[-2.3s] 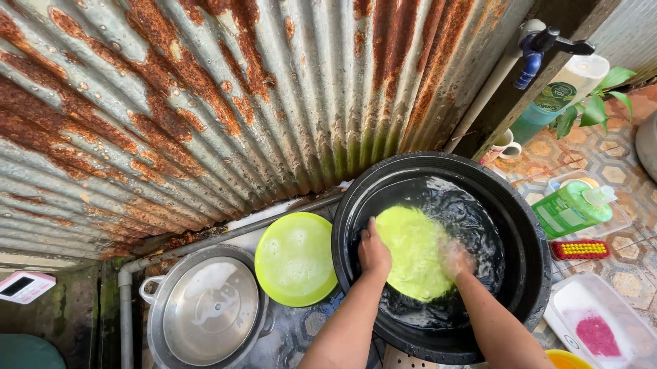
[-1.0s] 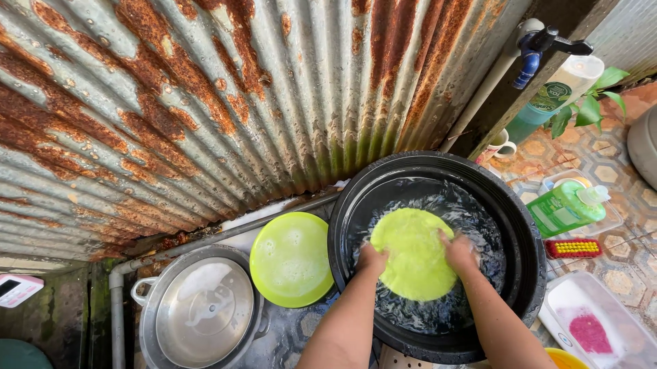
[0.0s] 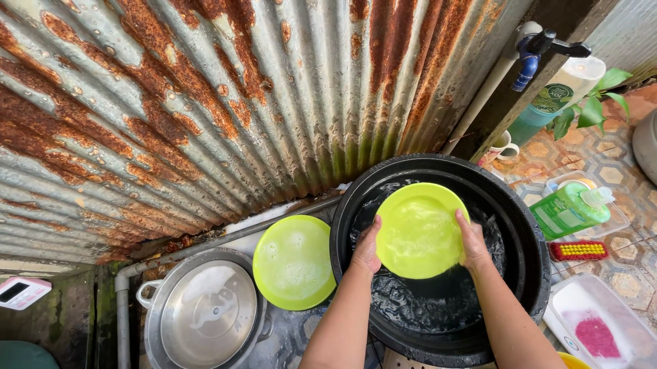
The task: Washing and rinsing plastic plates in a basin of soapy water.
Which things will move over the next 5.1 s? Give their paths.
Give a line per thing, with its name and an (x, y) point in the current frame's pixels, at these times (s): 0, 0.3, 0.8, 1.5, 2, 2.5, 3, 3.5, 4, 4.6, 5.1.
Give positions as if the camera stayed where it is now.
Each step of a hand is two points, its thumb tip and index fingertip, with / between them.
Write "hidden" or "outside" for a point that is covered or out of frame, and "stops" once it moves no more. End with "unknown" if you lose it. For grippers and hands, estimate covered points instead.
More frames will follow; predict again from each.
lime green plastic plate: (422, 231) (419, 233) (412, 247) (414, 232) (415, 231) (406, 248) (407, 244) (414, 226) (406, 243) (406, 248) (408, 230)
left hand: (378, 216)/(389, 217) (373, 214)/(385, 222) (369, 225)/(369, 245) (368, 214)/(371, 221) (362, 213)/(384, 219) (360, 226)/(370, 242) (372, 227)/(372, 238) (371, 213)/(383, 214) (365, 222)/(367, 244) (368, 230)/(369, 244) (371, 215)/(378, 222)
right hand: (458, 210)/(448, 213) (459, 210)/(444, 220) (443, 224)/(452, 238) (452, 216)/(436, 217) (464, 210)/(437, 213) (439, 222)/(429, 236) (441, 230)/(435, 236) (458, 208)/(436, 207) (437, 223)/(438, 239) (429, 236)/(444, 241) (435, 220)/(455, 224)

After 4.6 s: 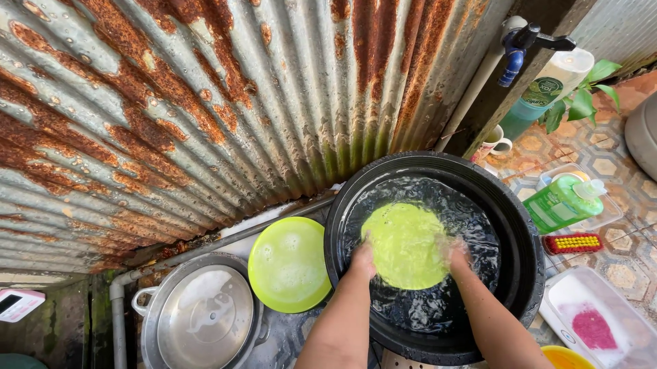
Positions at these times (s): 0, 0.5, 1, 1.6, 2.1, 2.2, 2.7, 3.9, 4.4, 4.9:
lime green plastic plate: (407, 246) (408, 228) (408, 233) (411, 242) (407, 244) (407, 243) (415, 229) (409, 252) (413, 234) (414, 233)
left hand: (368, 229)/(369, 243) (371, 214)/(378, 220) (381, 228)/(360, 209) (387, 248)/(364, 225) (376, 248)/(361, 218) (374, 242)/(362, 214) (380, 230)/(368, 204) (380, 256)/(365, 225) (380, 233)/(370, 205) (382, 235)/(367, 209)
right hand: (430, 233)/(445, 238) (435, 217)/(455, 221) (432, 222)/(454, 225) (447, 226)/(463, 228) (440, 240)/(432, 218) (435, 235)/(429, 213) (439, 220)/(442, 197) (436, 249)/(435, 227) (442, 229)/(436, 201) (442, 221)/(436, 197)

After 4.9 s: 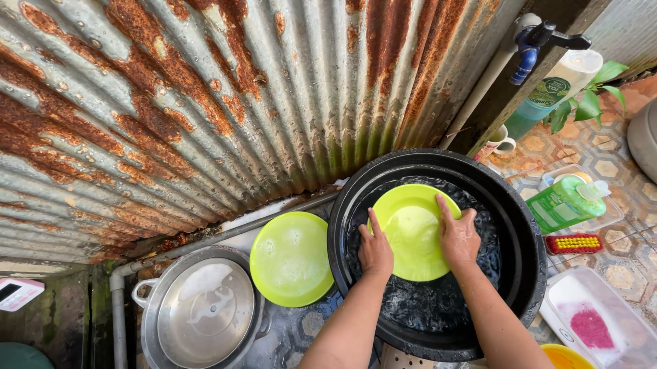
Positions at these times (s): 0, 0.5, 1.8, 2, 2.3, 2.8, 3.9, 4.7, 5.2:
lime green plastic plate: (415, 233) (410, 242) (414, 229) (412, 237) (408, 244) (406, 250) (410, 238) (409, 248) (410, 226)
left hand: (383, 235)/(368, 207) (389, 251)/(366, 220) (385, 236)/(367, 208) (393, 247)/(366, 217) (396, 263)/(365, 224) (378, 254)/(363, 220) (389, 248)/(364, 220) (381, 258)/(364, 221) (378, 229)/(366, 201)
right hand: (444, 221)/(438, 197) (438, 234)/(431, 206) (446, 219)/(442, 195) (437, 227)/(433, 202) (443, 239)/(429, 209) (428, 257)/(421, 237) (438, 229)/(433, 203) (437, 246)/(443, 232) (444, 224)/(444, 196)

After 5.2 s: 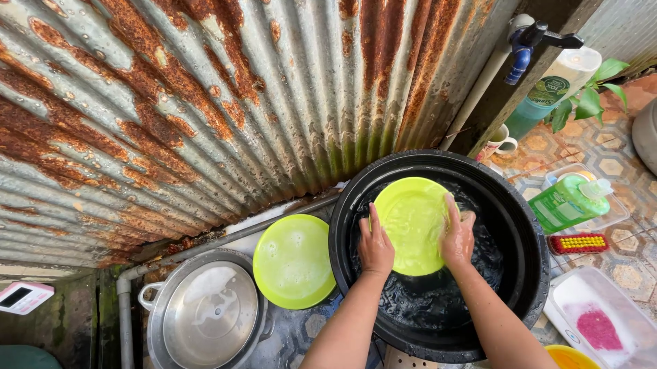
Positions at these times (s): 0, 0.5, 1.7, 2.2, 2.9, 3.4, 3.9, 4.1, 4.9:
lime green plastic plate: (414, 227) (415, 234) (417, 231) (422, 201) (124, 248) outside outside outside outside
left hand: (382, 230)/(370, 202) (390, 241)/(368, 214) (383, 244)/(375, 203) (376, 214)/(357, 179) outside outside outside outside (148, 292)/(149, 271)
right hand: (448, 224)/(448, 196) (445, 224)/(445, 199) (447, 225)/(463, 203) (459, 199)/(471, 192) (166, 253)/(171, 242) outside outside (11, 364)/outside (213, 238)/(204, 232)

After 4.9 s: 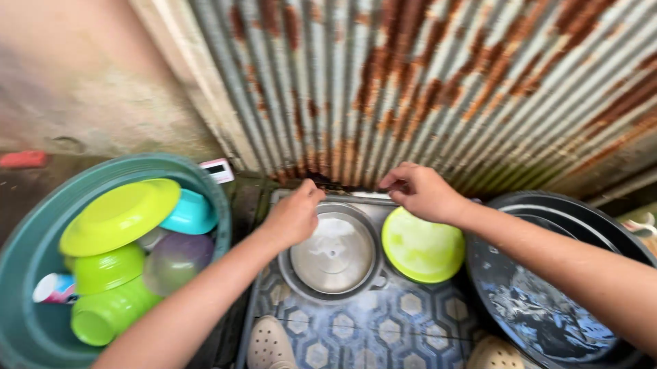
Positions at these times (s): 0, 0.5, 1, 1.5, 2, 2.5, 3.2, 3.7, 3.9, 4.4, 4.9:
lime green plastic plate: (423, 243) (393, 241) (389, 241) (408, 216) (416, 216) (404, 223) (525, 255) (496, 284) (489, 292) (506, 279) (505, 278)
left hand: (313, 215)/(321, 199) (368, 241)/(350, 227) (354, 233)/(348, 230) (393, 205)/(407, 190) (396, 227)/(427, 215) (402, 248)/(424, 238) (507, 254)/(540, 239) (473, 268)/(480, 237) (470, 281)/(462, 249) (486, 252)/(477, 244) (480, 256)/(466, 248)
right hand: (392, 196)/(384, 189) (494, 240)/(491, 235) (516, 266)/(518, 264) (472, 213)/(447, 214) (530, 262)/(532, 266) (465, 221)/(439, 224) (540, 256)/(515, 254) (523, 289)/(536, 296) (524, 298)/(534, 302) (531, 281)/(544, 291) (543, 275)/(562, 277)

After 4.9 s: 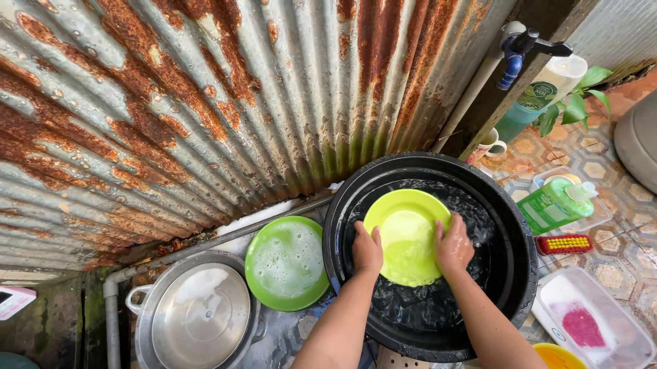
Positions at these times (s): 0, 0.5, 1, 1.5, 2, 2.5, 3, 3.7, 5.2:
lime green plastic plate: (409, 237) (404, 247) (407, 244) (411, 246) (400, 256) (400, 241) (408, 235) (400, 248) (400, 244)
left hand: (377, 227)/(363, 224) (375, 232)/(370, 238) (363, 220)/(365, 239) (365, 223)/(366, 241) (369, 234)/(357, 250) (370, 234)/(356, 225) (374, 230)/(362, 207) (380, 258)/(361, 227) (381, 251)/(356, 219)
right hand: (436, 220)/(453, 214) (412, 244)/(431, 221) (381, 254)/(386, 223) (384, 251)/(390, 222) (425, 245)/(433, 222) (428, 227)/(442, 223) (447, 220)/(456, 206) (425, 245)/(431, 214) (422, 230)/(441, 229)

